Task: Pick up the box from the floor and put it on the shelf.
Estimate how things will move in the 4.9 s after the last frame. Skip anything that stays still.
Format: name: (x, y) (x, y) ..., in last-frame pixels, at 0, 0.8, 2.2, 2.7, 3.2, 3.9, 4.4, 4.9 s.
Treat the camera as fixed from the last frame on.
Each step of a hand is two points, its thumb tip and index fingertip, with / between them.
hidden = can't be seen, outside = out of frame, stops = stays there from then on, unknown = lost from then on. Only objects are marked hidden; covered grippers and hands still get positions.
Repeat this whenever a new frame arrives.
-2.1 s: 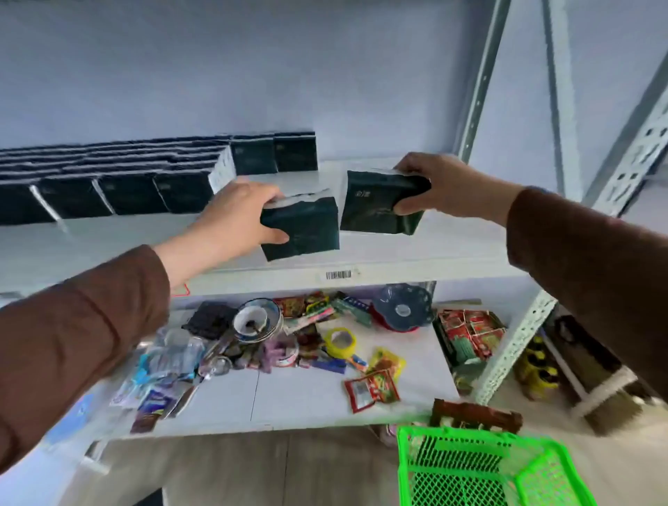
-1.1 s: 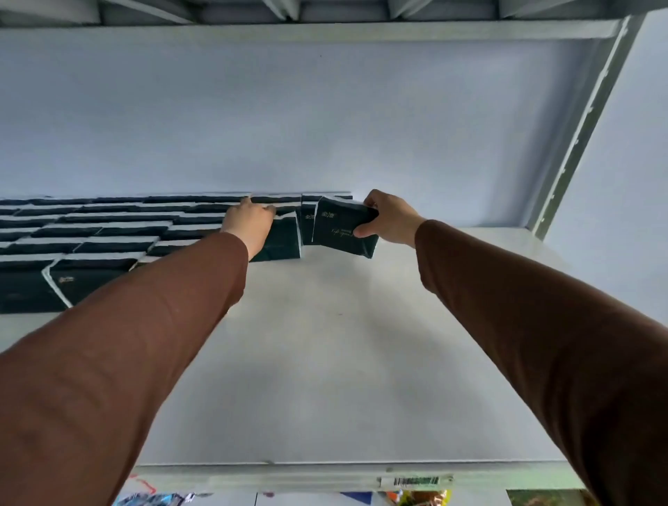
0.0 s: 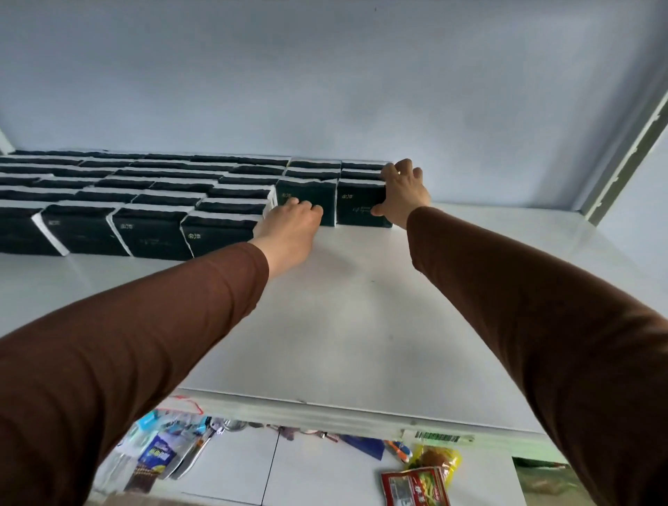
dark green box: hidden outside outside outside outside (58, 384) (317, 257) (318, 217)
dark green box: hidden outside outside outside outside (194, 370) (412, 265) (407, 225)
left hand: (301, 232)/(308, 222) (102, 488)/(101, 440) outside outside outside outside (265, 293)/(261, 249) (278, 217)/(300, 184)
right hand: (375, 211)/(384, 180) (166, 484)/(177, 436) outside outside outside outside/(44, 469) (392, 312)/(414, 273) (400, 233)/(420, 212)

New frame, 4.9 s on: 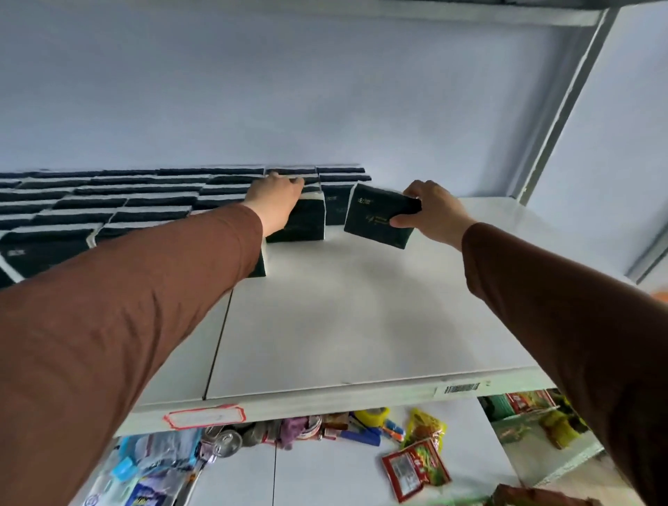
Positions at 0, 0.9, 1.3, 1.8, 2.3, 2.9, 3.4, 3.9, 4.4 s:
dark green box: (380, 216) (340, 212) (367, 201) stops
dark green box: outside outside outside outside outside outside outside outside (134, 438)
dark green box: outside outside outside outside outside outside outside outside (277, 371)
left hand: (274, 216)/(291, 184) (291, 233)/(295, 208) (262, 277)/(256, 247) outside outside outside outside outside (100, 483)/(87, 416)
right hand: (393, 219)/(405, 199) (367, 215)/(376, 190) (311, 250)/(315, 228) outside outside outside outside outside (281, 428)/(301, 366)

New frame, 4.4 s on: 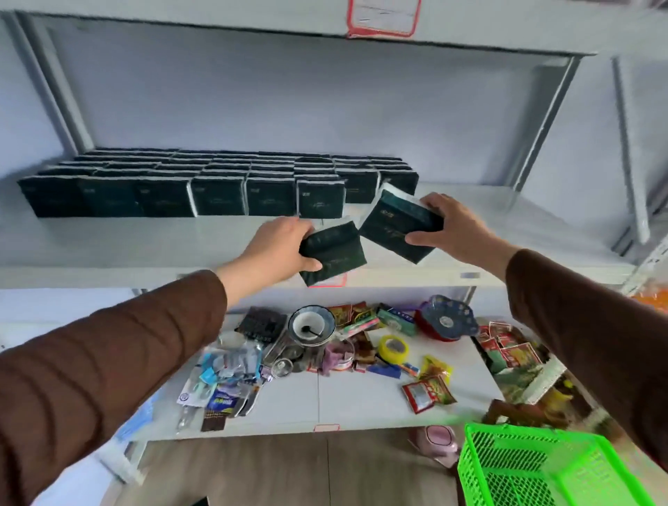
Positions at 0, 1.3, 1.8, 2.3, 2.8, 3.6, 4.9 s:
dark green box: (332, 251) (371, 189) stops
dark green box: (401, 222) (408, 190) (405, 189) hidden hidden hidden (396, 193)
dark green box: (200, 502) (200, 502) (200, 502) (200, 502) (200, 502) outside (316, 279)
dark green box: outside outside outside outside outside outside (272, 340)
left hand: (322, 265)/(310, 241) (358, 184)/(364, 167) (366, 202)/(367, 175) (255, 314)/(249, 293) outside outside (258, 350)/(263, 320)
right hand: (407, 239)/(415, 216) (421, 190)/(424, 173) (414, 189)/(418, 167) (294, 290)/(290, 279) (196, 481)/(196, 465) outside/(208, 498) (329, 293)/(336, 272)

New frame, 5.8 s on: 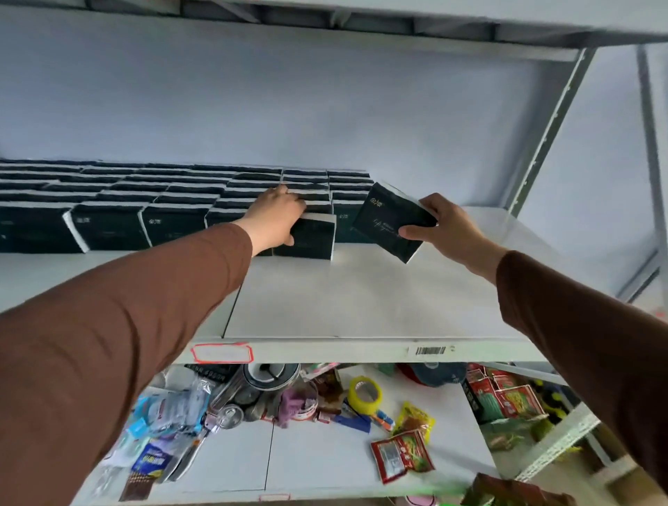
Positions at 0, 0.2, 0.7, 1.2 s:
dark green box: (392, 221) (376, 226) (358, 230) (356, 231)
left hand: (292, 240)/(295, 213) (288, 238)/(297, 202) (298, 236)/(297, 198) (308, 238)/(310, 211)
right hand: (402, 232)/(415, 215) (385, 234)/(396, 213) (368, 235)/(374, 208) (369, 239)/(376, 208)

